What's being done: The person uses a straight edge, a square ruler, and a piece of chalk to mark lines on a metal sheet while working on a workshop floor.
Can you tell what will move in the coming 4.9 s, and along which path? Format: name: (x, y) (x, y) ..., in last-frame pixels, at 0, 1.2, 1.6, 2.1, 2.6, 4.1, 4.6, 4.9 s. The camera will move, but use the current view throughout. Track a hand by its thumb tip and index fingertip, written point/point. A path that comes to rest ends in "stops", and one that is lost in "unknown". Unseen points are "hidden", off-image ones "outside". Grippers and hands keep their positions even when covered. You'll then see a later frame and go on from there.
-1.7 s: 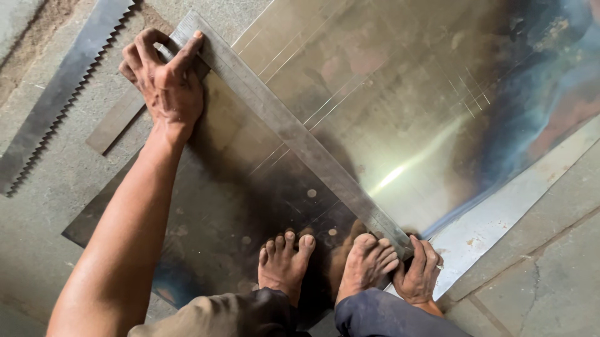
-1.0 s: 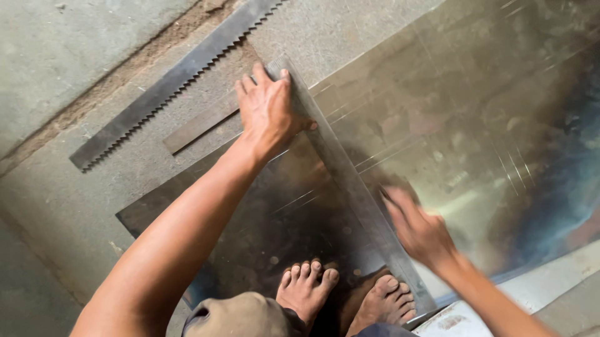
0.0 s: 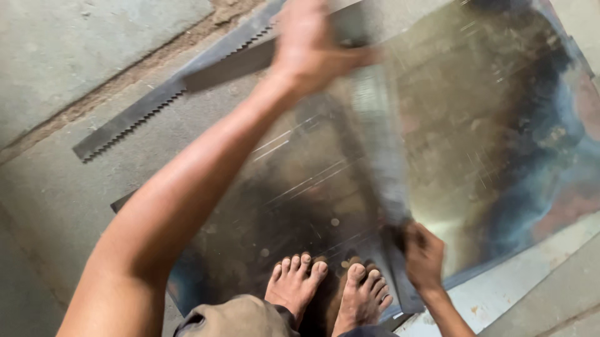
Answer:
L-shaped steel square ruler: (382, 145) (205, 153) (204, 153) (227, 147) (223, 147) (220, 150) (240, 168) (289, 242)
small yellow marking tool with white chalk tip: hidden (302, 93) (302, 92) (311, 136) (257, 146) (246, 152) (287, 154) (311, 155)
left hand: (374, 54)/outside (163, 192)/(143, 172) (164, 192)/(143, 172) (188, 181)/(166, 169) (185, 182)/(166, 168) (183, 184)/(163, 170) (199, 211)/(183, 192) (247, 274)/(235, 255)
right hand: (411, 225)/(408, 230) (276, 121)/(285, 84) (276, 120)/(285, 85) (321, 140)/(302, 129) (259, 149)/(253, 139) (246, 155)/(242, 146) (330, 242)/(335, 233) (497, 291)/(497, 275)

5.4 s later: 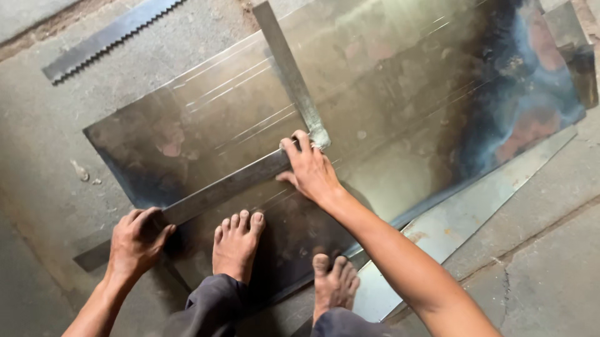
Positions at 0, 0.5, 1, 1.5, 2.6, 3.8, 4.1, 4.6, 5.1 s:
L-shaped steel square ruler: (208, 198) (226, 193) (250, 186) (242, 189) (245, 188) (200, 186) (215, 184) (224, 207) (225, 185)
small yellow marking tool with white chalk tip: (302, 145) (311, 139) (296, 178) (273, 191) (267, 195) (333, 217) (344, 213) (383, 244) (355, 276)
left hand: (173, 228)/(160, 212) (191, 229)/(174, 210) (205, 222)/(190, 213) (203, 222)/(186, 215) (203, 223)/(188, 215) (220, 229)/(199, 238) (253, 218)/(219, 226) (120, 97)/(93, 78) (132, 90)/(106, 73)
right hand: (283, 177)/(286, 141) (292, 165)/(296, 135) (301, 184)/(289, 166) (275, 193)/(270, 184) (269, 198)/(262, 189) (327, 221)/(327, 215) (334, 211)/(337, 199) (363, 239)/(371, 231) (344, 266)/(353, 259)

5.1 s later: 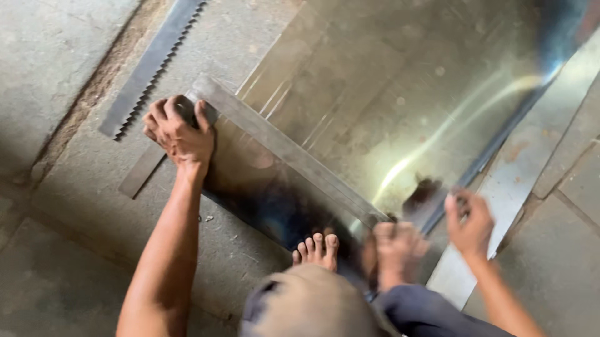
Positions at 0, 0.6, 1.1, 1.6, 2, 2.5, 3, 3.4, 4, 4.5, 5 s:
L-shaped steel square ruler: (298, 159) (321, 169) (320, 162) (310, 159) (307, 153) (299, 143) (310, 144) (304, 149) (308, 144) (303, 140) (308, 145)
small yellow marking tool with white chalk tip: (461, 206) (461, 258) (463, 249) (460, 250) (391, 192) (424, 209) (456, 224) (451, 244) (453, 238) (449, 236) (399, 182)
left hand: (201, 103)/(179, 97) (213, 120)/(221, 100) (218, 111)/(227, 91) (210, 110)/(222, 93) (264, 128)/(219, 86) (255, 117)/(208, 82) (198, 97)/(207, 76) (194, 90)/(206, 69) (198, 87)/(212, 68) (193, 94)/(207, 71) (257, 116)/(209, 66)
right hand: (444, 199)/(452, 191) (419, 252)/(432, 236) (421, 246)/(435, 231) (420, 248)/(434, 230) (398, 197)/(386, 185) (347, 159)/(321, 134) (415, 229)/(426, 204) (409, 239)/(424, 224) (410, 237)/(426, 220) (410, 239)/(425, 219) (408, 184)/(396, 173)

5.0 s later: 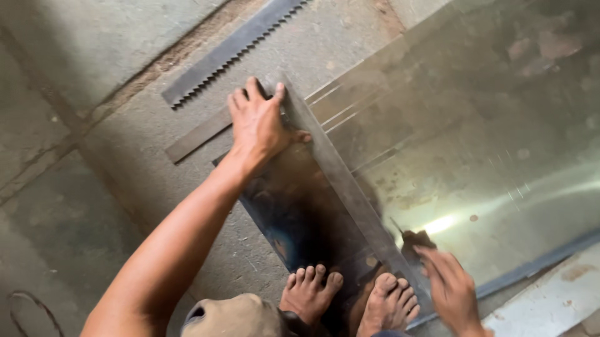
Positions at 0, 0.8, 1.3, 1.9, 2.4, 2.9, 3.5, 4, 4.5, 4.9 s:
L-shaped steel square ruler: (345, 189) (350, 186) (508, 99) (317, 139) (311, 142) (320, 138) (322, 136) (326, 136) stops
small yellow marking tool with white chalk tip: (422, 259) hidden hidden hidden (423, 241) (354, 204) (440, 146) (409, 114) (413, 118) (400, 120)
left hand: (307, 144)/(280, 82) (274, 114)/(265, 82) (502, 87)/outside (318, 153)/(298, 134) (315, 153)/(300, 133) (319, 154)/(305, 130) stops
right hand: (431, 264)/(422, 248) (416, 251)/(420, 224) (459, 215)/(447, 218) (417, 302)/(410, 285) (416, 242)/(403, 212) (358, 212)/(345, 192) (419, 147)/(415, 130) (403, 113)/(400, 102) (395, 116)/(392, 105) (396, 119)/(392, 108)

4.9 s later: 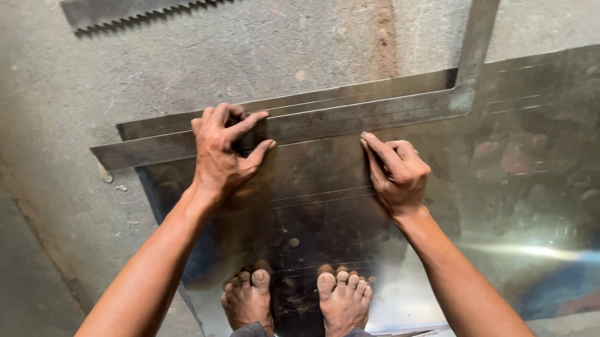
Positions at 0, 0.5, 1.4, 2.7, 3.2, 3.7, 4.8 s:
L-shaped steel square ruler: (291, 127) (296, 126) (210, 136) (212, 137) (217, 138) (219, 137) (277, 178)
small yellow marking tool with white chalk tip: (370, 148) (326, 214) (341, 112) (339, 149) (349, 152) hidden (346, 269)
left hand: (272, 147)/(265, 115) (273, 142)/(264, 112) (195, 152)/(189, 123) (201, 157)/(194, 124) (202, 159)/(196, 128) (204, 154)/(198, 123) (266, 194)/(262, 165)
right hand: (366, 145)/(369, 133) (324, 216)/(328, 193) (313, 133)/(334, 97) (334, 144)/(334, 133) (345, 149)/(344, 139) (347, 246)/(348, 238) (340, 265)/(340, 257)

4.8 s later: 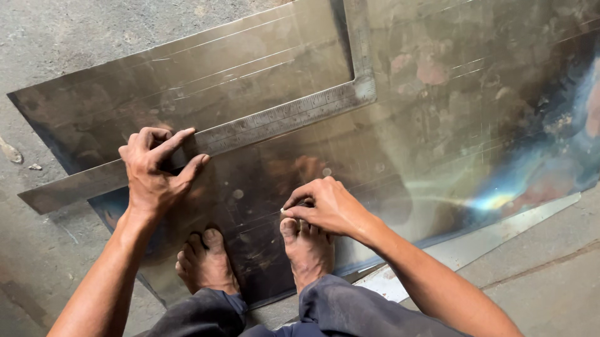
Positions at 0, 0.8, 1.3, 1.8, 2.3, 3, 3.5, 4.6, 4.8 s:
L-shaped steel square ruler: (211, 141) (220, 141) (219, 140) (226, 143) (157, 158) (159, 160) (163, 158) (171, 156) (175, 152)
small yellow marking tool with white chalk tip: (294, 213) (326, 140) (307, 141) (290, 126) (274, 111) (301, 146) (284, 148) (297, 139) (306, 188)
left hand: (205, 159)/(191, 131) (208, 160)/(196, 131) (209, 159)/(194, 134) (212, 159)/(199, 136) (151, 174)/(133, 147) (155, 176)/(139, 149) (158, 178)/(141, 150) (161, 176)/(144, 149) (164, 171)/(147, 143)
right hand: (288, 211)/(289, 204) (312, 133)/(312, 124) (302, 139)/(300, 129) (306, 162)/(310, 157) (253, 137)/(261, 102) (276, 159)/(272, 130) (283, 148)/(277, 136) (297, 141)/(302, 135) (301, 192)/(300, 180)

